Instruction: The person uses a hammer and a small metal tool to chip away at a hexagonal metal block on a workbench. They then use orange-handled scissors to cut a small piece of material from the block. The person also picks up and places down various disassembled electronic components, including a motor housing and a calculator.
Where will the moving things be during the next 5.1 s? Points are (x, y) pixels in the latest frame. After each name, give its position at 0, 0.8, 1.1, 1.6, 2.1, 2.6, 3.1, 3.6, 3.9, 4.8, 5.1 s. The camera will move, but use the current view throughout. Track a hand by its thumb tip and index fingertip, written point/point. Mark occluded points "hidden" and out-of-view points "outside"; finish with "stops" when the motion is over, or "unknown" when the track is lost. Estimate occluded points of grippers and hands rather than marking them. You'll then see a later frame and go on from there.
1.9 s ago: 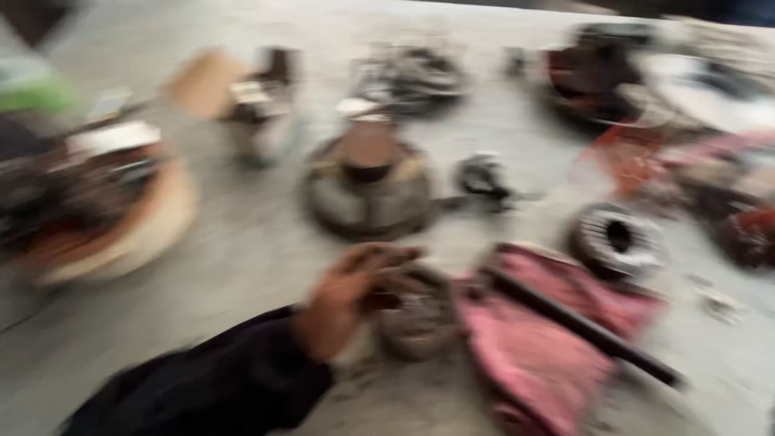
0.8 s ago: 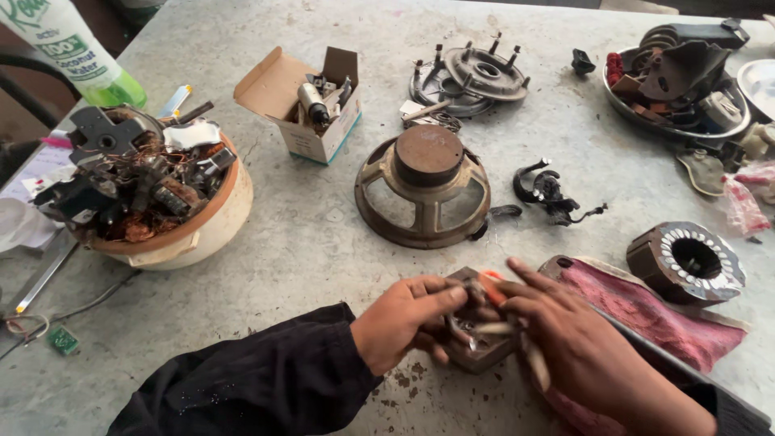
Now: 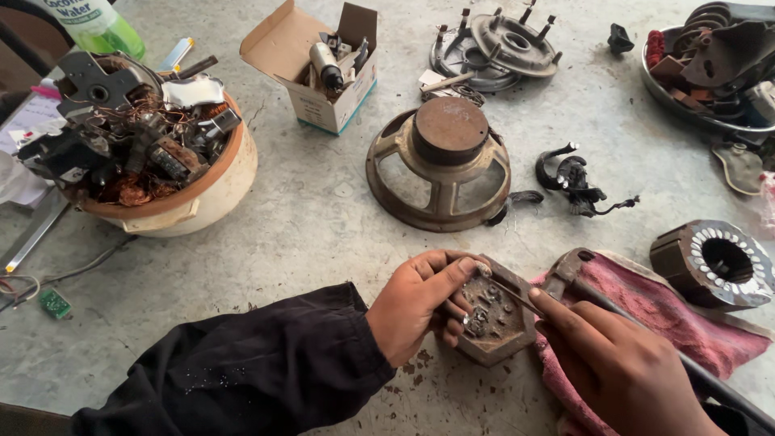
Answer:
orange-handled scissors: (538, 314) (539, 335) (544, 346) (544, 331) (536, 340) (532, 360) (546, 354) (579, 337) (615, 327) (613, 332) (590, 304)
small curved metal piece: (460, 288) (462, 288) (471, 300) (472, 299) (467, 270) (486, 276) (493, 277) (506, 270) (507, 269) (510, 267) (511, 275)
left hand: (464, 261)/(480, 269) (472, 279)/(474, 276) (481, 279)/(488, 278) (475, 270)/(489, 282) (477, 244)/(486, 251) (501, 263)/(506, 261) (507, 261)/(511, 259) (524, 277)/(530, 255) (530, 310)/(559, 301) (522, 248)/(532, 250) (522, 257)/(536, 267)
right hand: (553, 344)/(537, 295) (548, 368)/(540, 329) (550, 363)/(532, 354) (550, 356)/(543, 319) (554, 371)/(535, 324) (552, 388)/(538, 372) (555, 394)/(545, 352) (591, 365)/(581, 331) (624, 352)/(616, 309) (616, 352)/(606, 318) (606, 341)/(590, 285)

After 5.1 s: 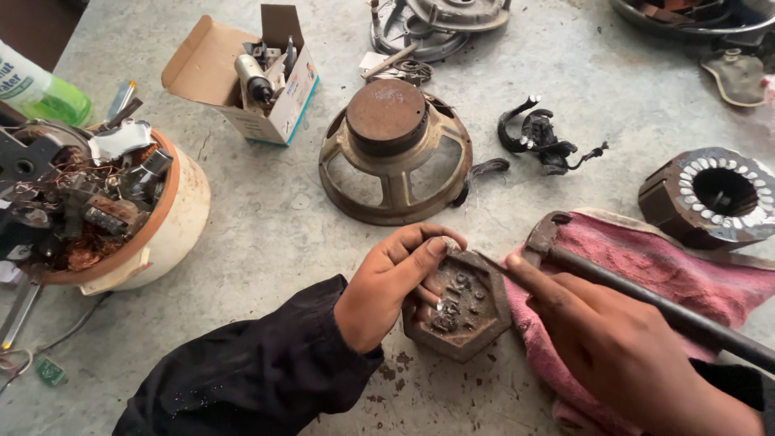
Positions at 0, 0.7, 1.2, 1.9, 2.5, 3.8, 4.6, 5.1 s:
orange-handled scissors: (521, 281) (517, 304) (519, 313) (641, 317) (506, 340) (506, 322) (498, 329) (497, 340)
small curved metal piece: (429, 264) (429, 271) (436, 278) (474, 363) (417, 274) (415, 285) (429, 295) (429, 300)
left hand: (434, 243)/(459, 249) (434, 253)/(456, 252) (442, 282)/(457, 268) (470, 351)/(492, 338) (420, 256)/(442, 251) (402, 238)/(409, 266) (413, 247)/(416, 271) (410, 251)/(414, 275)
right hand: (546, 318)/(514, 261) (528, 335)/(508, 278) (526, 348)/(502, 288) (606, 330)/(596, 290) (534, 355)/(499, 306) (519, 352)/(502, 322) (512, 351)/(496, 339) (517, 368)/(494, 343)

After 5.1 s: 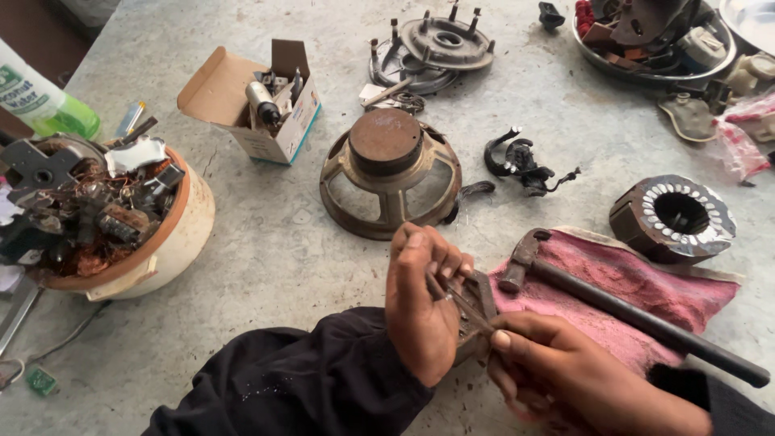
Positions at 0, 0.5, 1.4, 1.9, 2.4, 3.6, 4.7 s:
orange-handled scissors: (489, 328) (502, 310) (544, 282) (523, 285) (489, 298) (495, 313) (515, 317)
small curved metal piece: (434, 282) (429, 265) (443, 260) (450, 258) (417, 240) (424, 243) (445, 263)
left hand: (418, 240)/(421, 262) (401, 222)/(421, 253) (465, 291)/(494, 284) (445, 266)/(456, 239) (410, 225)/(424, 247) (422, 237)/(437, 249) (445, 267)/(448, 270)
right hand: (508, 351)/(487, 332) (532, 343)/(501, 289) (547, 301)/(549, 262) (534, 311)/(533, 276) (534, 352)/(497, 289) (507, 342)/(488, 304) (531, 324)/(517, 306)

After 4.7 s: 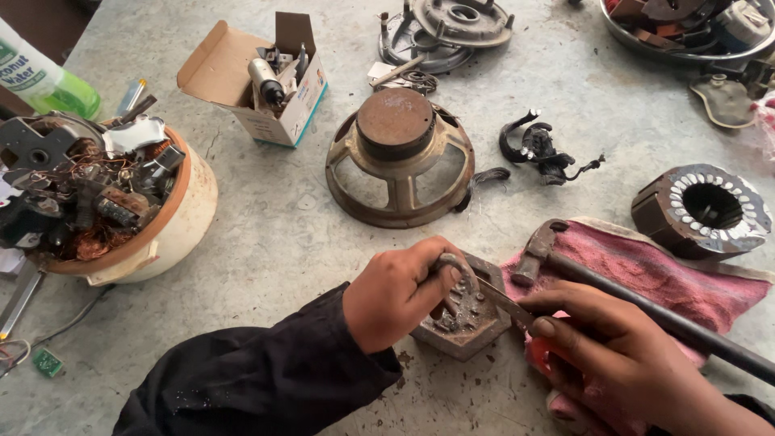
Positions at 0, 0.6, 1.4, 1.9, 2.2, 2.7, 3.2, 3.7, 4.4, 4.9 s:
orange-handled scissors: (527, 322) (519, 307) (488, 287) (541, 260) (542, 265) (524, 305) (541, 290) (457, 276) (373, 280) (350, 281)
hammer with dark handle: (636, 305) (636, 305) (636, 305) (636, 305) (636, 305) (636, 305) (636, 305) (636, 305) (581, 257) (492, 290)
small curved metal piece: (453, 266) (423, 242) (436, 243) (410, 206) (418, 207) (436, 224) (466, 272) stops
left hand: (454, 271)/(457, 273) (418, 223)/(438, 241) (421, 230)/(443, 238) (382, 200)/(405, 196) (390, 193)/(416, 194) (434, 231)/(448, 224) (460, 284)/(449, 230) (453, 298)/(460, 271) (381, 272)/(371, 275) (358, 270)/(351, 272)
right hand: (544, 330)/(529, 310) (540, 334)/(515, 302) (514, 317)/(485, 290) (547, 301)/(518, 258) (557, 303)/(539, 257) (547, 328)/(534, 295) (555, 310)/(552, 277) (577, 310)/(579, 278) (587, 284)/(593, 245) (518, 307)/(477, 265)

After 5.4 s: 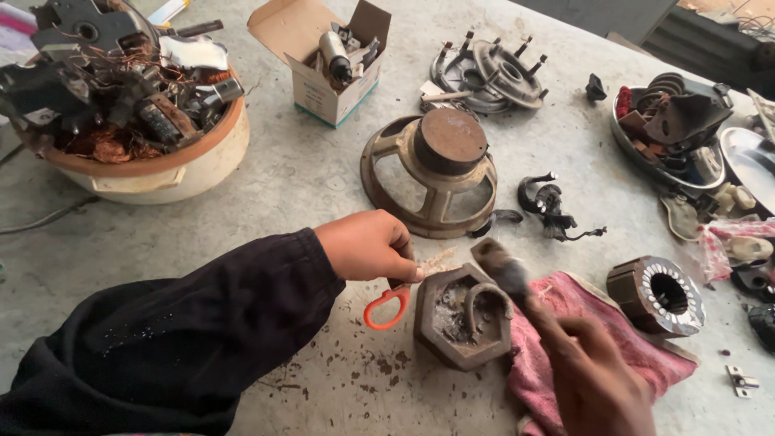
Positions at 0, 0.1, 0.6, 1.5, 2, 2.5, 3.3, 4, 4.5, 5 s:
orange-handled scissors: (406, 283) (404, 284) (402, 285) (401, 285) (402, 284) (401, 286) (442, 264) (584, 337) (563, 319) (568, 341)
hammer with dark handle: (545, 325) (539, 325) (552, 314) (544, 325) (526, 323) (548, 326) (613, 323) (613, 338) stops
small curved metal piece: (476, 299) (476, 299) (476, 299) (476, 299) (476, 299) (476, 299) (476, 299) (479, 310) (476, 283) (474, 258)
left hand: (419, 277)/(402, 276) (418, 278)/(401, 277) (416, 279)/(397, 280) (416, 279)/(399, 280) (417, 277)/(401, 280) (417, 280)/(401, 283) (440, 271)/(439, 261) (516, 323)/(522, 289) (427, 254)/(423, 240) (486, 239)/(487, 239)
right hand: (549, 347)/(526, 301) (549, 349)/(527, 303) (546, 345)/(553, 306) (544, 346)/(529, 292) (537, 375)/(514, 304) (545, 353)/(531, 297) (596, 326)/(593, 282) (586, 358)/(574, 332) (559, 345)/(550, 334) (547, 376)/(560, 348)

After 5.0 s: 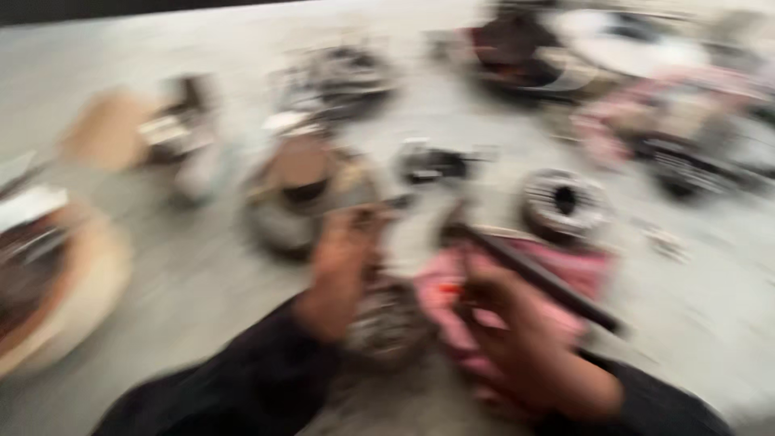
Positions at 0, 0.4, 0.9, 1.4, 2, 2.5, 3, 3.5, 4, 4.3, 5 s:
orange-handled scissors: (464, 286) (457, 296) (425, 297) (439, 293) (429, 282) (425, 312) (414, 296) (418, 286) (428, 289) (433, 291) (457, 270)
small curved metal piece: (378, 245) (368, 228) (362, 228) (351, 224) (346, 222) (353, 232) (352, 233) (353, 230) (360, 231) (362, 231) (378, 240)
left hand: (361, 228)/(370, 226) (347, 203)/(367, 207) (340, 202)/(356, 207) (324, 200)/(341, 197) (320, 199)/(339, 222) (316, 200)/(329, 244) (315, 202)/(331, 241) (317, 194)/(333, 237) (334, 192)/(347, 231) (335, 195)/(350, 232) (350, 204)/(366, 237)
right hand: (459, 327)/(460, 295) (448, 317)/(454, 289) (442, 327)/(421, 287) (456, 319)/(440, 284) (448, 314)/(432, 277) (435, 329)/(422, 300) (433, 328)/(418, 289) (446, 316)/(423, 276) (457, 319)/(436, 274) (457, 324)/(436, 276) (469, 292)/(459, 257)

